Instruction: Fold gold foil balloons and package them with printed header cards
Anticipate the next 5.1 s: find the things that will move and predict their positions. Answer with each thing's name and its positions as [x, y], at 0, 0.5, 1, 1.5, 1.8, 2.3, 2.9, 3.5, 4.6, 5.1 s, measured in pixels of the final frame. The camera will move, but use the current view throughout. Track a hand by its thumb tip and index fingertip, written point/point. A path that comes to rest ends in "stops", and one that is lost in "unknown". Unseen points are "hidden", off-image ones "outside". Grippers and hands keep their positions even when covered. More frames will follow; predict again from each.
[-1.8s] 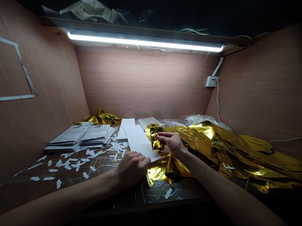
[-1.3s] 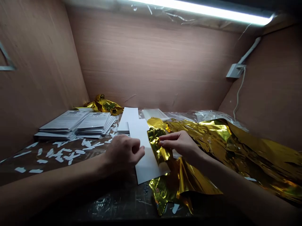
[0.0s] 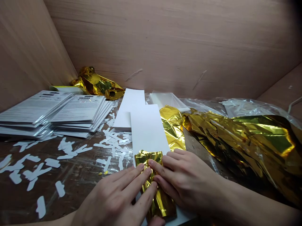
white printed header card: [151, 148] [152, 147] [156, 146] [165, 193] [156, 182] [153, 169] [155, 152] [160, 161] [208, 107] [196, 110]
left hand: [158, 211]/[158, 185] [159, 205]/[159, 185] [162, 210]/[158, 190] [150, 219]/[148, 217] [144, 157]/[137, 153] [148, 146]/[138, 144] [121, 136]/[123, 137] [118, 154]/[131, 146] [156, 95]/[151, 95] unknown
right hand: [156, 179]/[148, 166] [160, 159]/[151, 151] [164, 145]/[160, 144] unknown

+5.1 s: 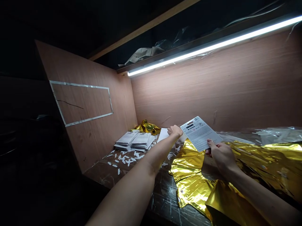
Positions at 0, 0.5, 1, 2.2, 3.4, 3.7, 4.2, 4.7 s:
white printed header card: [201, 134] [198, 135] [180, 154] [181, 154] [188, 144] [188, 143] [188, 141] [189, 140]
clear plastic sleeve: hidden [175, 123] [163, 124] [158, 133] [165, 135] [167, 135] stops
right hand: [207, 140]/[208, 151] [204, 140]/[206, 151] [189, 152]/[195, 160] [190, 152]/[194, 157] [197, 143]/[204, 151] [196, 142]/[203, 149] [199, 140]/[204, 148] [200, 139]/[204, 147]

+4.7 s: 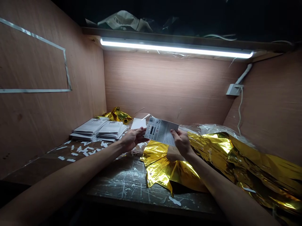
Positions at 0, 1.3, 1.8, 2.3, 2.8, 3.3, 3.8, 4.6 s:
white printed header card: [161, 131] [150, 129] [147, 130] [150, 131] [150, 133] [151, 130] [150, 131] [150, 134]
clear plastic sleeve: [143, 124] [149, 129] [146, 129] [149, 130] [150, 133] [151, 130] [150, 131] [150, 134]
left hand: [143, 129]/[148, 130] [149, 130]/[149, 130] [153, 136]/[152, 134] [136, 119]/[140, 122] [139, 126]/[138, 128] [134, 119]/[140, 120] [151, 134]/[151, 132] [141, 126]/[140, 126]
right hand: [170, 130]/[172, 136] [161, 135]/[162, 142] [157, 138]/[158, 146] [161, 135]/[163, 144] [161, 137]/[163, 145] [161, 136]/[163, 143] [158, 136]/[160, 142] [162, 137]/[163, 145]

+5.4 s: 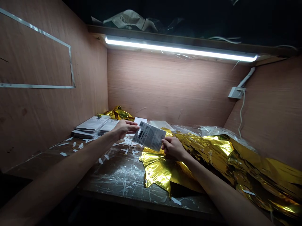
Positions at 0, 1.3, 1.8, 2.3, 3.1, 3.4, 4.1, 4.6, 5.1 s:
white printed header card: [150, 136] [150, 128] [155, 141] [151, 136] [148, 130] [149, 131] [147, 129] [149, 132] [154, 129]
clear plastic sleeve: [150, 136] [150, 128] [155, 141] [151, 136] [148, 130] [149, 131] [147, 129] [149, 132] [154, 129]
thin adhesive backing strip: hidden hidden hidden hidden [174, 117] [165, 134] [170, 129] hidden hidden
left hand: [141, 128]/[138, 125] [153, 131]/[153, 130] [158, 138]/[156, 139] [153, 137]/[154, 137] [146, 130]/[149, 128] [145, 130]/[148, 128] [145, 129]/[147, 128] [149, 133]/[149, 131] [153, 137]/[155, 134]
right hand: [161, 140]/[163, 147] [159, 138]/[159, 143] [198, 121]/[196, 126] unknown

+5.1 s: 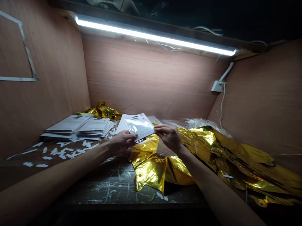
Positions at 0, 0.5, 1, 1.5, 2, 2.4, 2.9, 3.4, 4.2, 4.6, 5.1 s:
white printed header card: [140, 126] [141, 128] [136, 128] [141, 143] [144, 146] [145, 146] [143, 145] [139, 147] [102, 123] [99, 121] [99, 122]
clear plastic sleeve: [140, 126] [141, 128] [136, 128] [141, 143] [144, 146] [145, 146] [143, 145] [139, 147] [102, 123] [99, 121] [99, 122]
left hand: [139, 135]/[141, 132] [142, 139]/[144, 137] [139, 137]/[137, 136] [138, 143]/[132, 146] [138, 154]/[140, 154] [133, 153]/[137, 157] [141, 154]/[144, 149] [137, 154]/[142, 150] [98, 127]/[103, 124] [97, 129]/[100, 122] [96, 128]/[100, 123]
right hand: [154, 132]/[153, 131] [139, 149]/[139, 151] [187, 114]/[185, 115] [149, 151]/[148, 156] [150, 155]/[149, 151] [154, 152]/[152, 152] [154, 145]/[151, 142] [143, 143]/[143, 136] [108, 128]/[108, 126] [105, 123]/[104, 122] [113, 129]/[112, 130]

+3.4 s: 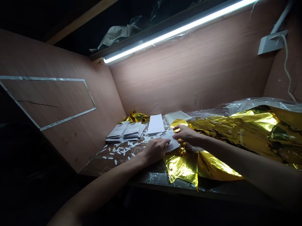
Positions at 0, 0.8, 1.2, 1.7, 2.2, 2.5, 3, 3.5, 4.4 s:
white printed header card: [168, 141] [136, 126] [133, 125] stops
clear plastic sleeve: [168, 141] [136, 126] [133, 125] stops
flat gold foil balloon: [185, 166] [185, 166] [185, 166] [185, 166] [185, 166] [185, 166] [174, 171] [172, 173] [165, 165]
left hand: [167, 147]/[171, 143] [134, 129]/[137, 127] [134, 131]/[135, 125] [133, 130]/[135, 126] [137, 131]/[137, 129] [138, 133]/[139, 127] [173, 157]/[182, 149] [148, 152]/[146, 148] unknown
right hand: [171, 137]/[171, 131] [141, 129]/[141, 127] [138, 125]/[137, 125] [144, 129]/[144, 130] [207, 108]/[206, 103] [218, 152]/[208, 144] [203, 203]/[188, 178] [201, 187]/[194, 186] [191, 176]/[190, 181]

